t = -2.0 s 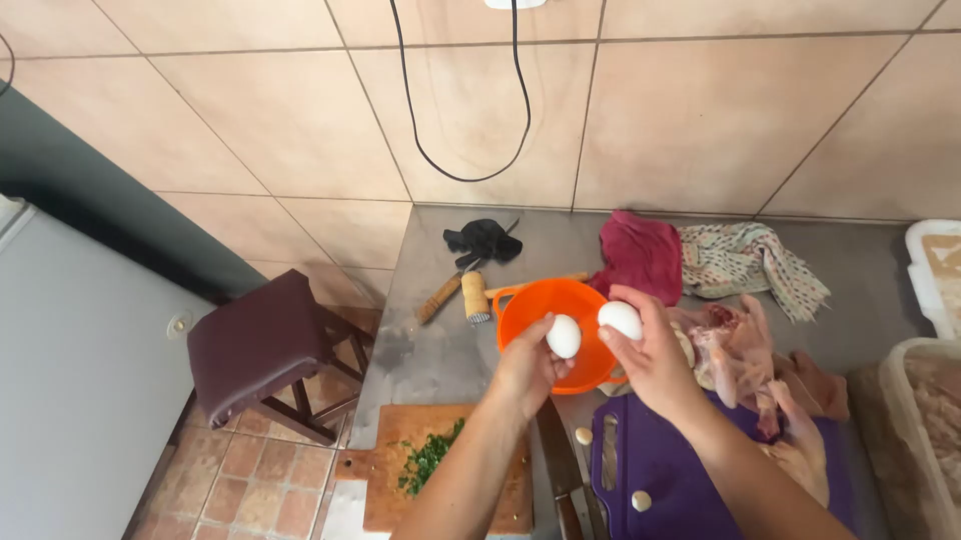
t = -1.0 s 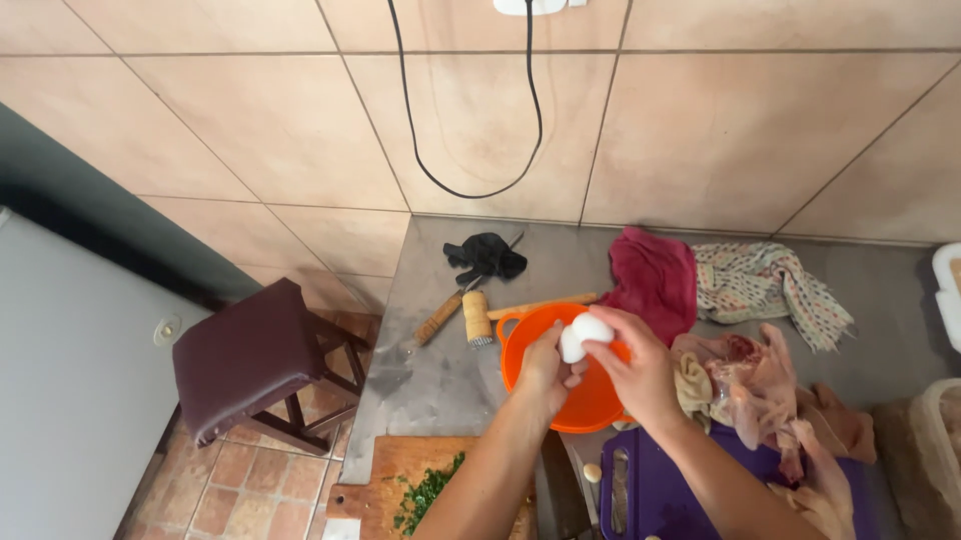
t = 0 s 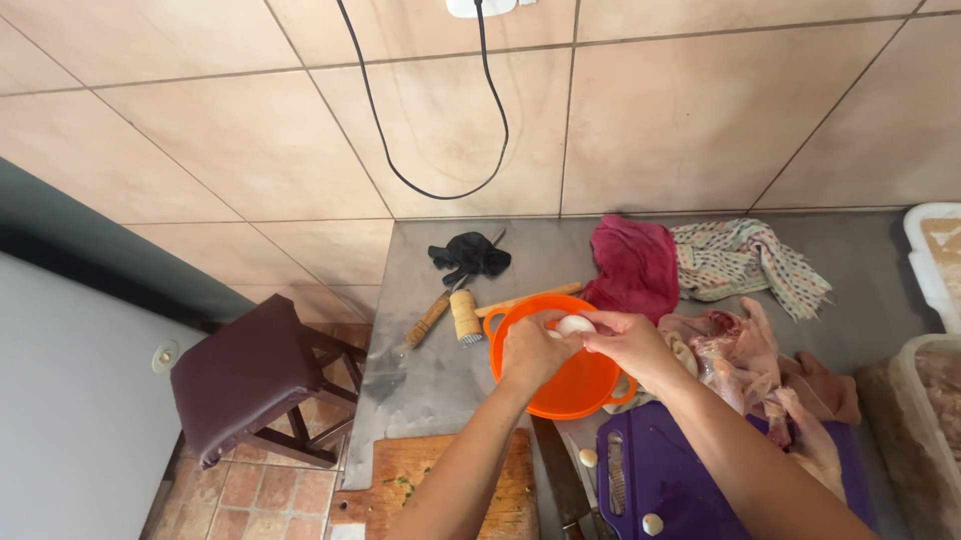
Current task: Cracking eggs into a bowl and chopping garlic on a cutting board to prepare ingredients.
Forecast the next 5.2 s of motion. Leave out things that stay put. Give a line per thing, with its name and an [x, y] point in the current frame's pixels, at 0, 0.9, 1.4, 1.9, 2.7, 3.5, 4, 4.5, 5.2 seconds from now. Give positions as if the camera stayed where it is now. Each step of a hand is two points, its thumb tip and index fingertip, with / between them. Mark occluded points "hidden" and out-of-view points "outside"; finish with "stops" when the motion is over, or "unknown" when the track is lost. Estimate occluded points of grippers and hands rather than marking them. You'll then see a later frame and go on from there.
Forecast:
white egg: [575, 327] [571, 324] [574, 333] [572, 337] [584, 329] [585, 304] [595, 328] [574, 360] [587, 367]
left hand: [582, 337]/[568, 316] [569, 337]/[562, 315] [566, 332]/[559, 321] [557, 334]/[558, 328] [540, 328]/[542, 325] [537, 337]/[538, 331] [540, 350]/[540, 344] [564, 362]/[572, 347] [577, 370]/[573, 363]
right hand: [577, 341]/[581, 315] [571, 341]/[569, 308] [577, 339]/[575, 314] [573, 342]/[572, 320] [586, 347]/[581, 311] [604, 335]/[575, 311] [593, 345]/[601, 307] [579, 364]/[572, 349] [589, 374]/[582, 354]

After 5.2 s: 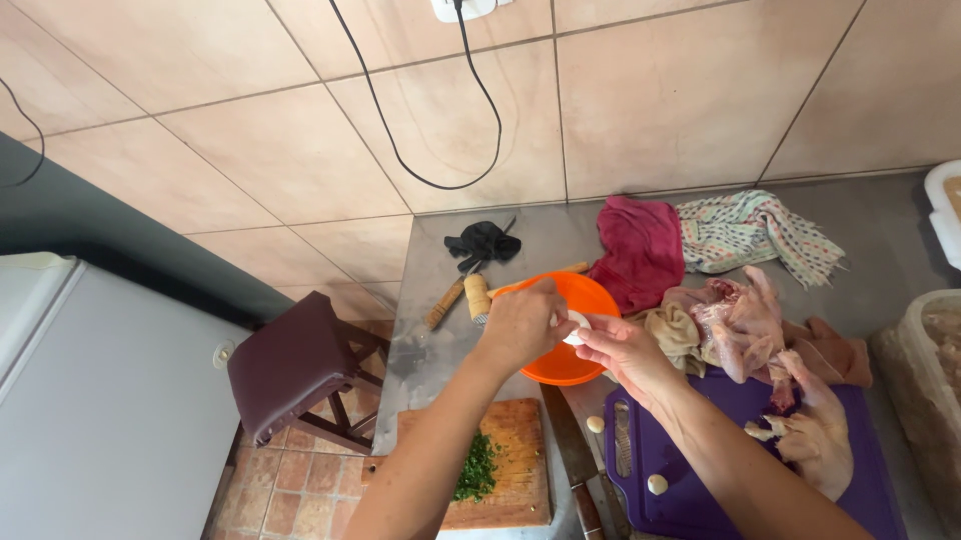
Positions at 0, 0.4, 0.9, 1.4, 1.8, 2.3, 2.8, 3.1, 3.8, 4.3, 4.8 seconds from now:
white egg: [575, 327] [549, 308] [478, 348] [458, 356] [458, 360] [483, 343] [528, 336] [521, 352] [334, 365] [375, 310] hidden
white egg: hidden [519, 318] [455, 365] [435, 379] [435, 382] [462, 364] [508, 355] [504, 370] hidden hidden [455, 347]
left hand: [565, 329]/[561, 323] [556, 321]/[545, 290] [485, 354]/[472, 336] [463, 366]/[454, 345] [462, 368]/[454, 349] [489, 350]/[477, 332] [544, 345]/[526, 319] [538, 360]/[519, 335] [339, 371]/[325, 366] [370, 302]/[359, 299] [436, 303]/[484, 332]
right hand: [576, 333]/[574, 318] [565, 308]/[562, 301] [545, 314]/[535, 264] [542, 314]/[538, 268] [533, 297]/[542, 275] [521, 276]/[523, 274] [526, 330]/[529, 332] [519, 347]/[527, 345] [443, 399]/[426, 374] [530, 408]/[511, 382] [467, 384]/[448, 347]

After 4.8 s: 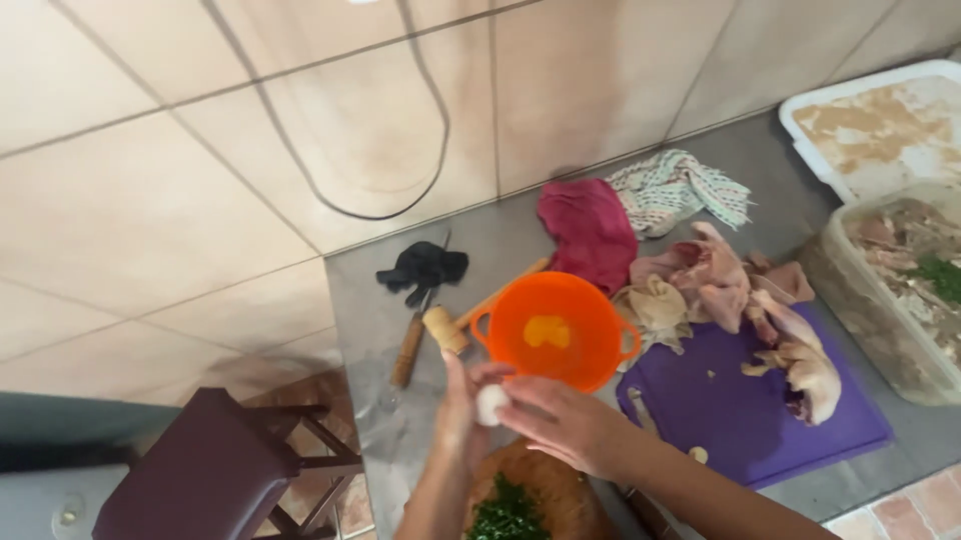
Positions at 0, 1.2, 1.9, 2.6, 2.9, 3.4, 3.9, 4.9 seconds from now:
white egg: [493, 403] [627, 277] [620, 279] [595, 297] [578, 324] [567, 327] stops
left hand: [444, 357]/[509, 371] [603, 400]/[592, 403] [586, 393]/[588, 395] [600, 386]/[582, 339] [581, 337]/[554, 303] [582, 331]/[558, 318] [576, 335]/[553, 317] [561, 331]/[548, 310]
right hand: [524, 443]/[501, 412] [620, 287]/[617, 262] [621, 292]/[612, 266] [602, 287]/[589, 285] [579, 311]/[582, 317] [580, 341]/[565, 316] [581, 338]/[565, 307] [580, 329]/[561, 301]

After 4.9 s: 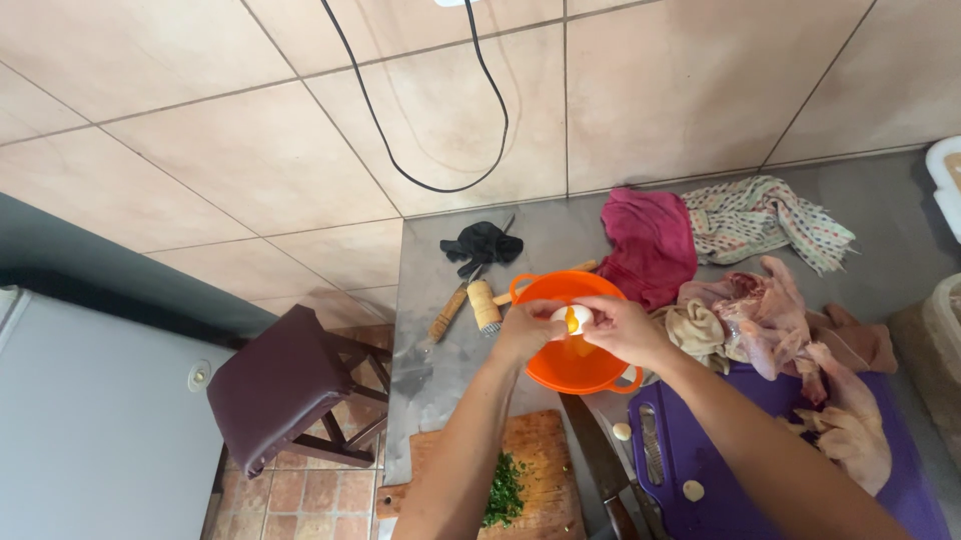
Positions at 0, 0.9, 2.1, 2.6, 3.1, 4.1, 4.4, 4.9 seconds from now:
white egg: [572, 320] [585, 292] [547, 313] [311, 336] hidden hidden hidden hidden
pink cloth: [649, 245] [649, 245] [649, 245] [649, 245] [649, 245] [667, 203] [629, 279] [590, 308]
left hand: [566, 326]/[563, 305] [551, 310]/[577, 285] [537, 328]/[535, 307] [310, 346]/[305, 336] [395, 315]/[383, 313] [496, 349]/[484, 316] [687, 326]/[664, 281] [624, 319]/[634, 323]
right hand: [581, 328]/[571, 298] [619, 293]/[591, 276] [623, 340]/[625, 308] unknown

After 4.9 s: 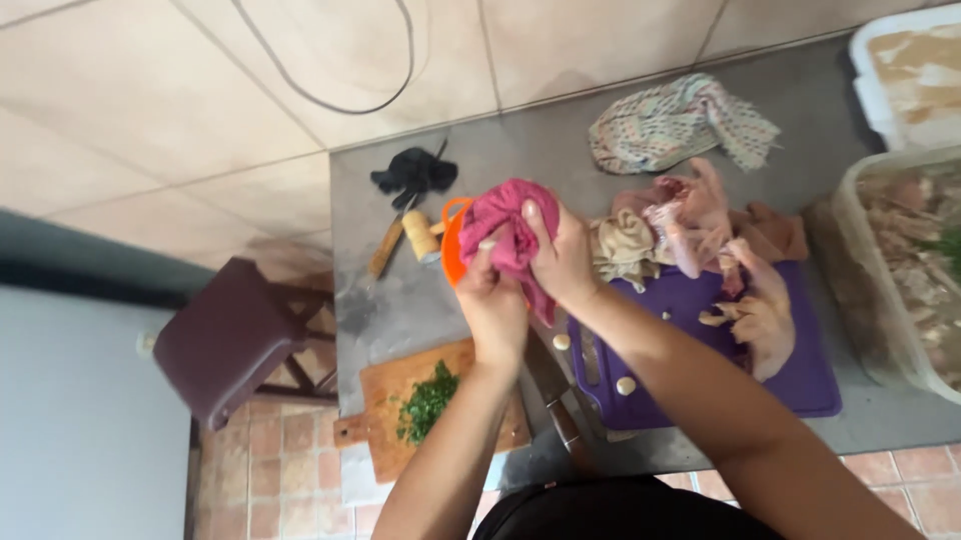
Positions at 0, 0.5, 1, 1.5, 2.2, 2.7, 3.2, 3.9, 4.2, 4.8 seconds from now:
pink cloth: [510, 237] [572, 173] stops
wooden cutting board: [440, 408] [440, 408] [444, 415] [404, 442] [422, 333] [428, 341] [444, 335] [445, 353] [445, 353] [430, 343]
large kitchen knife: [550, 382] [550, 382] [547, 373] [516, 470] [524, 314] [553, 272] [475, 357] [539, 270] [491, 311] [491, 335]
chopped green herbs: [428, 403] [428, 403] [439, 417] [406, 431] [427, 296] [433, 295] [450, 278] [498, 257] [518, 249] [518, 249]
left hand: [516, 244]/[525, 247] [337, 476]/[326, 464] [344, 447]/[353, 432] [323, 532]/[316, 534] [365, 427]/[347, 412] [366, 437]/[355, 421] [376, 429]/[366, 413] [369, 444]/[361, 425] [370, 449]/[362, 429] [361, 440]/[350, 418]
right hand: [526, 201]/[522, 205] [539, 327]/[549, 318] [569, 437]/[569, 401] [563, 512]/[564, 492] [575, 332]/[593, 329] [597, 289]/[602, 282] [524, 373]/[540, 370] [586, 293]/[590, 289] [539, 333]/[550, 346] [542, 359]/[548, 354]

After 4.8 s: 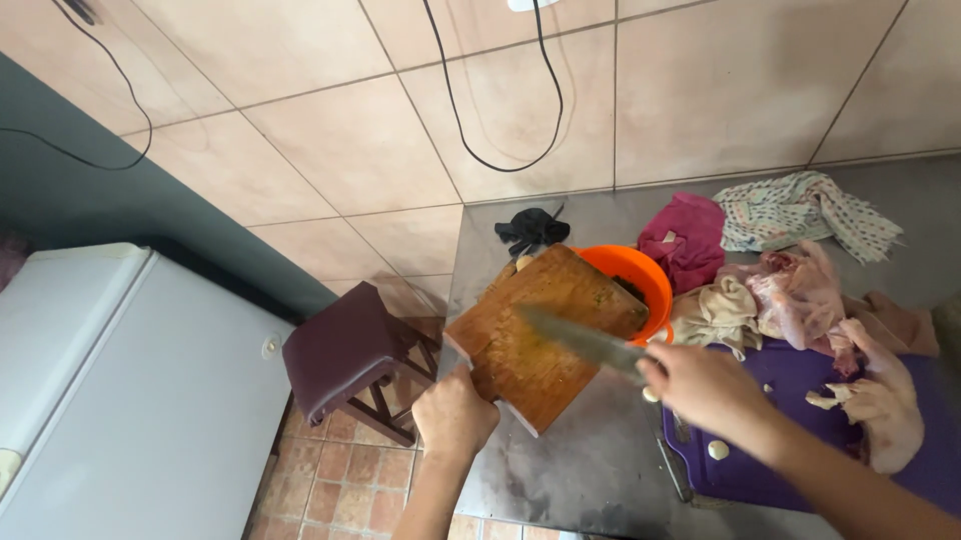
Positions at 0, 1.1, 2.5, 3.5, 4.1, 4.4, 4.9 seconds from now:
wooden cutting board: [547, 336] [506, 332] [534, 441] stops
large kitchen knife: [596, 347] [667, 306] [695, 444] [696, 462] [574, 452] stops
peeled garlic clove: [650, 395] [650, 395] [650, 395] [576, 428] hidden hidden hidden
left hand: [472, 408]/[466, 389] [459, 405]/[435, 397] [452, 459]/[460, 422] [577, 443]/[581, 407] [534, 412]/[538, 387] [569, 404]/[564, 380] [590, 396]/[574, 372]
right hand: [645, 364]/[649, 366] [702, 321]/[715, 324] [724, 513]/[717, 510] [750, 535]/[735, 493] [622, 491]/[589, 457] [622, 505]/[579, 463] outside/[589, 474]

